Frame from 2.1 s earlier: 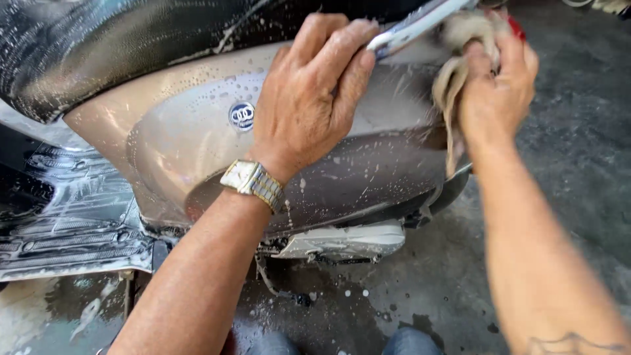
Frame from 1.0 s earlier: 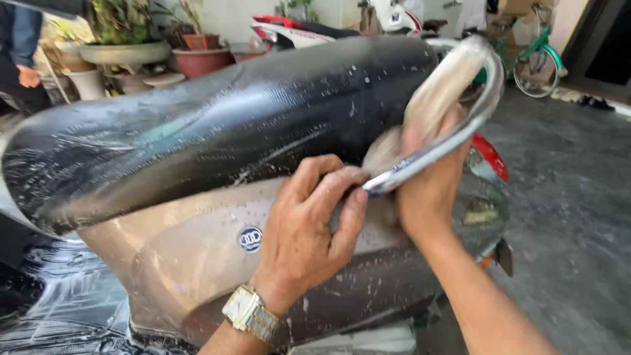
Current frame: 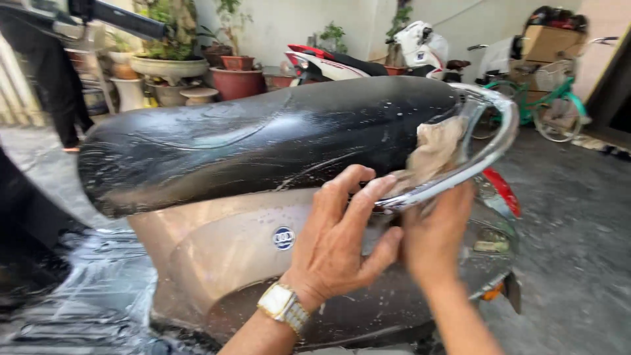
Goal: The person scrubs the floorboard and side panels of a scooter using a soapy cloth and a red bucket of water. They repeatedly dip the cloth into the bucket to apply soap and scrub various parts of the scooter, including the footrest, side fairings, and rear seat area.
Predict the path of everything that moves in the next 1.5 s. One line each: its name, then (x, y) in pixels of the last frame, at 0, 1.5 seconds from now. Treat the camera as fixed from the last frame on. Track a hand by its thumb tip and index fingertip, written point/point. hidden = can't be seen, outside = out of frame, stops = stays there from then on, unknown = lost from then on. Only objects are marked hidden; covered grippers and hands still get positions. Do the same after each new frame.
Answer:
beige soapy cloth: (432, 158) (278, 163)
left hand: (392, 231)/(385, 180) (316, 193)/(277, 149)
right hand: (400, 202)/(431, 166) (429, 163)/(433, 184)

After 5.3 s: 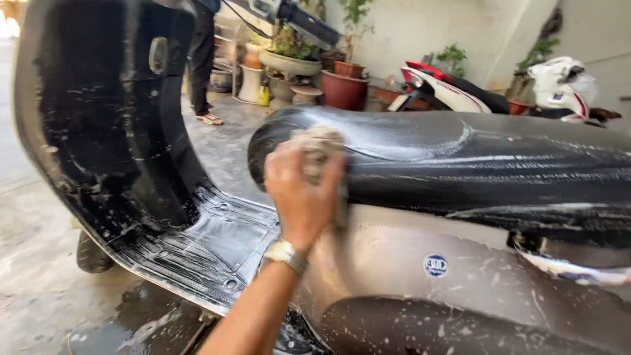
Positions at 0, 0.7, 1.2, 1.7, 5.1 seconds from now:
beige soapy cloth: (320, 163) (403, 162) (455, 232) (386, 246) (574, 309)
left hand: (339, 157)/(314, 141) (441, 174)/(407, 153) (478, 263)/(470, 224) (402, 250)/(379, 228) outside

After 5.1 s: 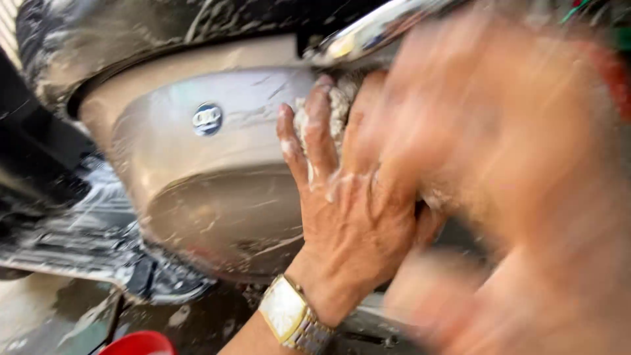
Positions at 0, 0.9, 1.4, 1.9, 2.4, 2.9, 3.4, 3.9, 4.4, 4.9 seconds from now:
beige soapy cloth: (340, 113) outside (558, 98) (527, 63) outside outside outside outside (561, 259) (385, 302)
left hand: (456, 162)/(431, 75) (434, 56)/(388, 30) (486, 4)/(407, 61) outside/(400, 59) outside/(404, 60) outside/(382, 58) outside (446, 8)/(401, 46) (399, 259)/(376, 185) (296, 326)/(296, 307)

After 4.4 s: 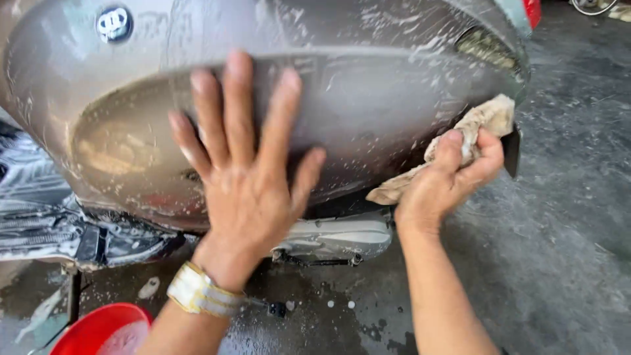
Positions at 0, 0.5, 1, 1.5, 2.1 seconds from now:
beige soapy cloth: (463, 138) (332, 214) (381, 193) (290, 221) (328, 220)
left hand: (324, 148)/(293, 77) (252, 249)/(250, 232) (270, 241)/(272, 231) (254, 235)/(263, 230) (243, 235)/(255, 231)
right hand: (455, 138)/(476, 133) (311, 215)/(346, 213) (367, 202)/(399, 202) (286, 227)/(309, 225) (322, 214)/(347, 210)

